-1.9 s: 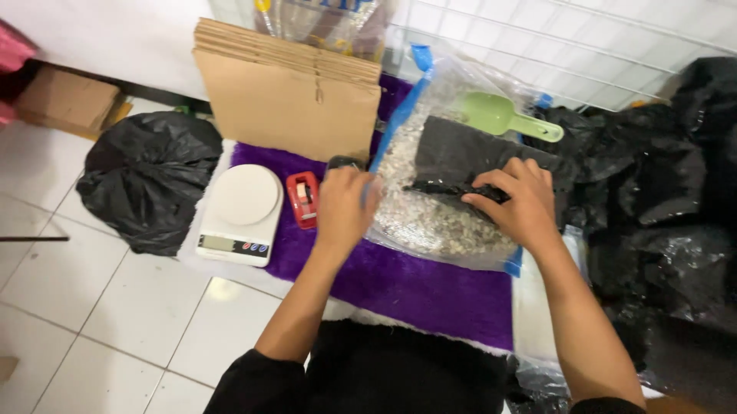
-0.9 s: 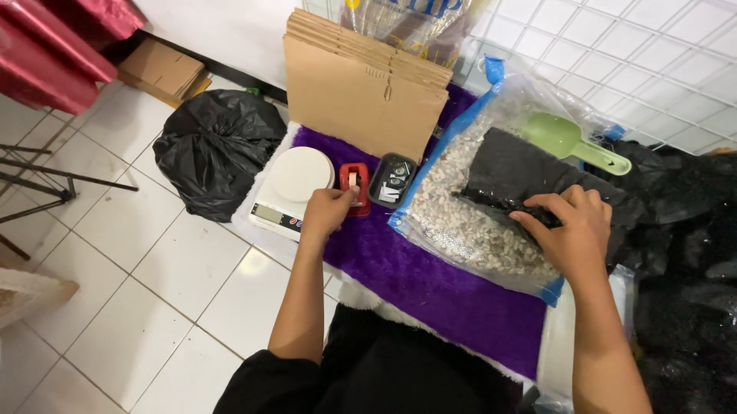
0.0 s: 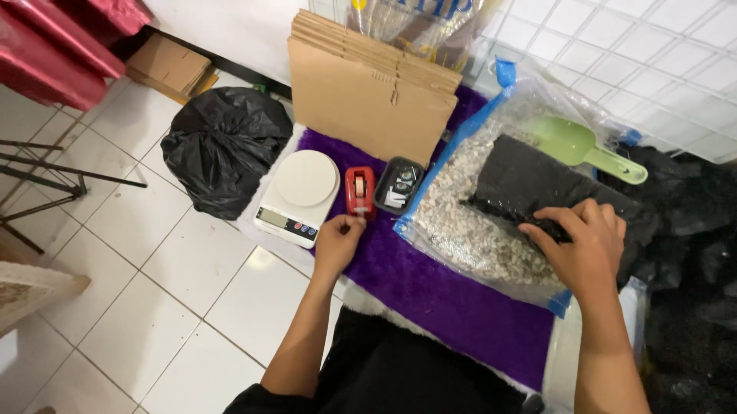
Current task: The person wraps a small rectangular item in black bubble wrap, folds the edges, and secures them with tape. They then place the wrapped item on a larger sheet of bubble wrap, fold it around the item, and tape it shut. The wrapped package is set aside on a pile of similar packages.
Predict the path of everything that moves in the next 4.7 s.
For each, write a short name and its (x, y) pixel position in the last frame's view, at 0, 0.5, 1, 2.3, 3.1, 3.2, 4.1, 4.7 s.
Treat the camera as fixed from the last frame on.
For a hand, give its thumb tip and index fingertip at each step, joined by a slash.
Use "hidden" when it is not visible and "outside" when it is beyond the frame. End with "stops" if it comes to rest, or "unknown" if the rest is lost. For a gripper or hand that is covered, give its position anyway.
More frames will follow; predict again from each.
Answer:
left hand: (362, 220)/(362, 230) (360, 217)/(362, 231) (374, 243)/(372, 248) (507, 235)/(495, 186) (512, 222)/(488, 188) (512, 222)/(489, 189) (503, 232)/(513, 218) (524, 240)/(536, 203)
right hand: (524, 229)/(540, 214) (524, 229)/(541, 215) (526, 223)/(540, 217) (529, 223)/(543, 220) (529, 223)/(542, 220) (529, 223)/(542, 220) (531, 219)/(540, 218) (613, 247)/(618, 223)

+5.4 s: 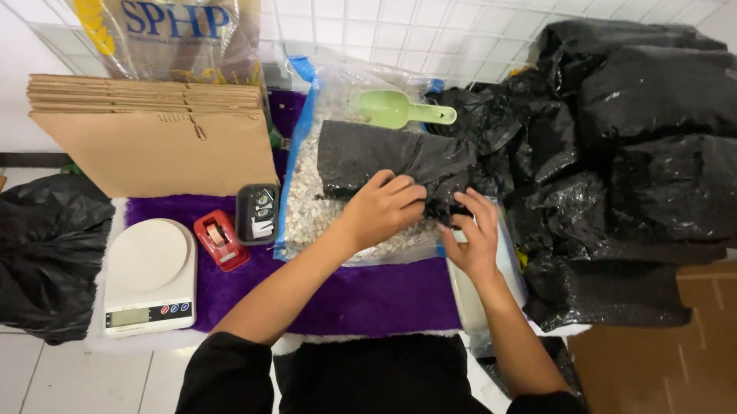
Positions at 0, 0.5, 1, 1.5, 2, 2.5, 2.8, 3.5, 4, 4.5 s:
left hand: (426, 207)/(416, 208) (441, 210)/(436, 199) (442, 213)/(440, 200) (440, 208)/(431, 206) (388, 209)/(384, 204) (219, 245)/(228, 256) (207, 248)/(220, 256) (228, 265)/(232, 270) (323, 268)/(324, 266) (436, 251)/(430, 210)
right hand: (439, 220)/(451, 222) (447, 206)/(456, 224) (450, 196)/(459, 192) (446, 203)/(444, 200) (452, 202)/(451, 197) (453, 200)/(451, 197) (452, 200)/(451, 198) (450, 199)/(451, 197) (445, 201)/(444, 195) (441, 246)/(442, 238)

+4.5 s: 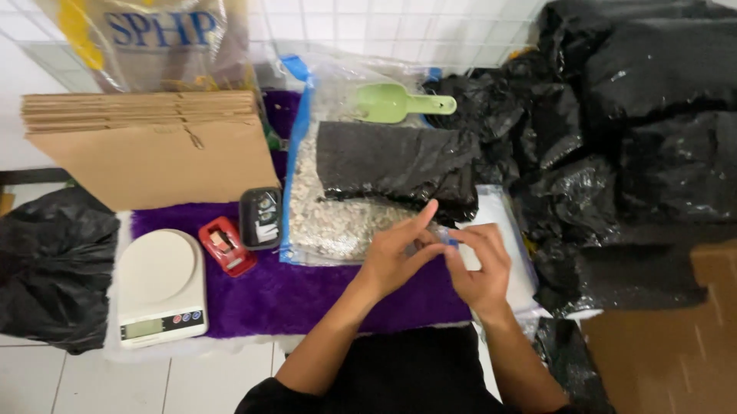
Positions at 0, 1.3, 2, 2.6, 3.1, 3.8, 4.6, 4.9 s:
left hand: (444, 247)/(436, 206) (419, 217)/(433, 221) (447, 202)/(435, 206) (452, 208)/(444, 202) (449, 212)/(444, 194) (448, 197)/(445, 196) stops
right hand: (449, 241)/(449, 232) (436, 253)/(475, 236) (452, 210)/(502, 191) (455, 208)/(503, 180) (456, 194)/(501, 163) (457, 183)/(499, 144) (458, 195)/(458, 190) (456, 193)/(460, 184)

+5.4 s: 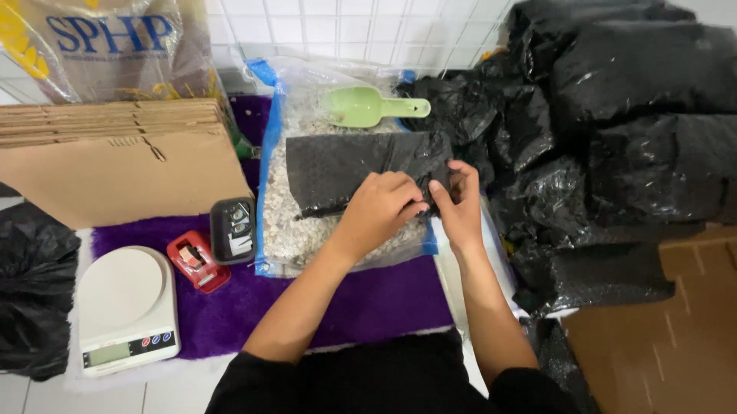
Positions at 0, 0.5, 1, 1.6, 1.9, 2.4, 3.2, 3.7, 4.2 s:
black bubble-wrapped package: (368, 174) (371, 174) (373, 172) (370, 174) (371, 179) (385, 170) (382, 162) stops
left hand: (422, 205)/(416, 204) (308, 184)/(282, 169) (307, 175)/(300, 193) (298, 179)/(302, 192) (302, 195)/(306, 202) (362, 247)/(366, 245) (355, 230)/(363, 228) (351, 232)/(357, 241) (365, 238)/(368, 242)
right hand: (435, 185)/(449, 169) (460, 157)/(453, 136) (455, 161)/(449, 156) (477, 153)/(470, 141) (421, 183)/(446, 152) (422, 118)/(430, 94) (424, 187)/(442, 156) (398, 230)/(415, 208) (406, 232)/(421, 205)

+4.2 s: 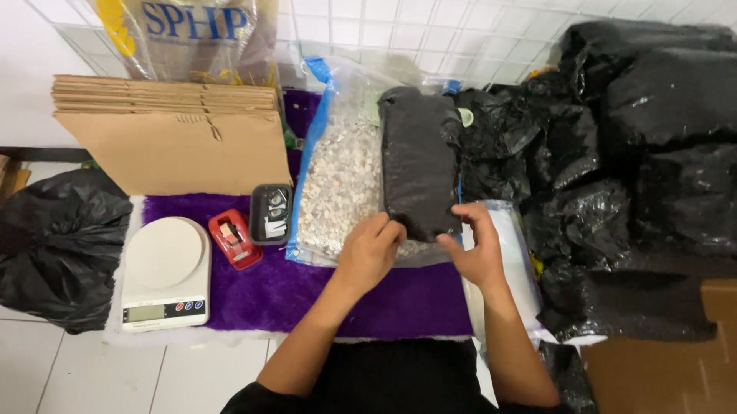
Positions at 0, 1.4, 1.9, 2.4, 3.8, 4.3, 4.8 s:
black bubble-wrapped package: (419, 162) (426, 181) (420, 182) (419, 178) (427, 156) (395, 187) (393, 180)
left hand: (397, 235)/(400, 238) (381, 100)/(390, 93) (436, 182)/(416, 141) (456, 242)/(436, 172) (416, 238)/(357, 161) (421, 250)/(432, 213) (342, 200)/(329, 189)
right hand: (437, 235)/(455, 210) (427, 148)/(446, 117) (429, 149)/(458, 120) (439, 164)/(456, 135) (442, 204)/(450, 156) (477, 185)/(480, 165) (444, 194)/(469, 169)

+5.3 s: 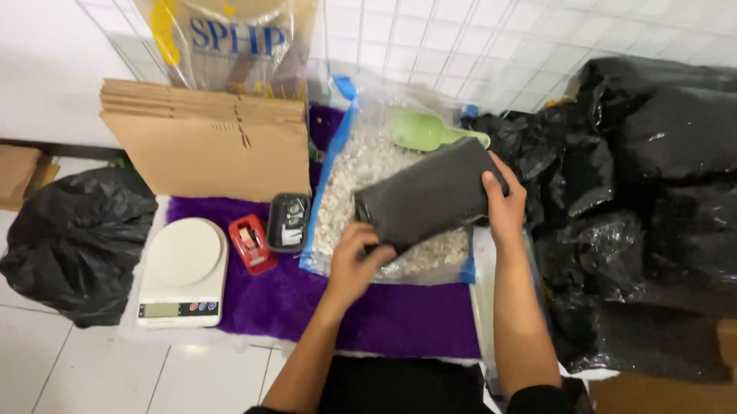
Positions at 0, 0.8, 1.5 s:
left hand: (394, 250)/(380, 244) (399, 246)/(405, 207) (401, 246)/(416, 240)
right hand: (483, 171)/(486, 153) (432, 244)/(434, 223) (448, 241)/(432, 241)

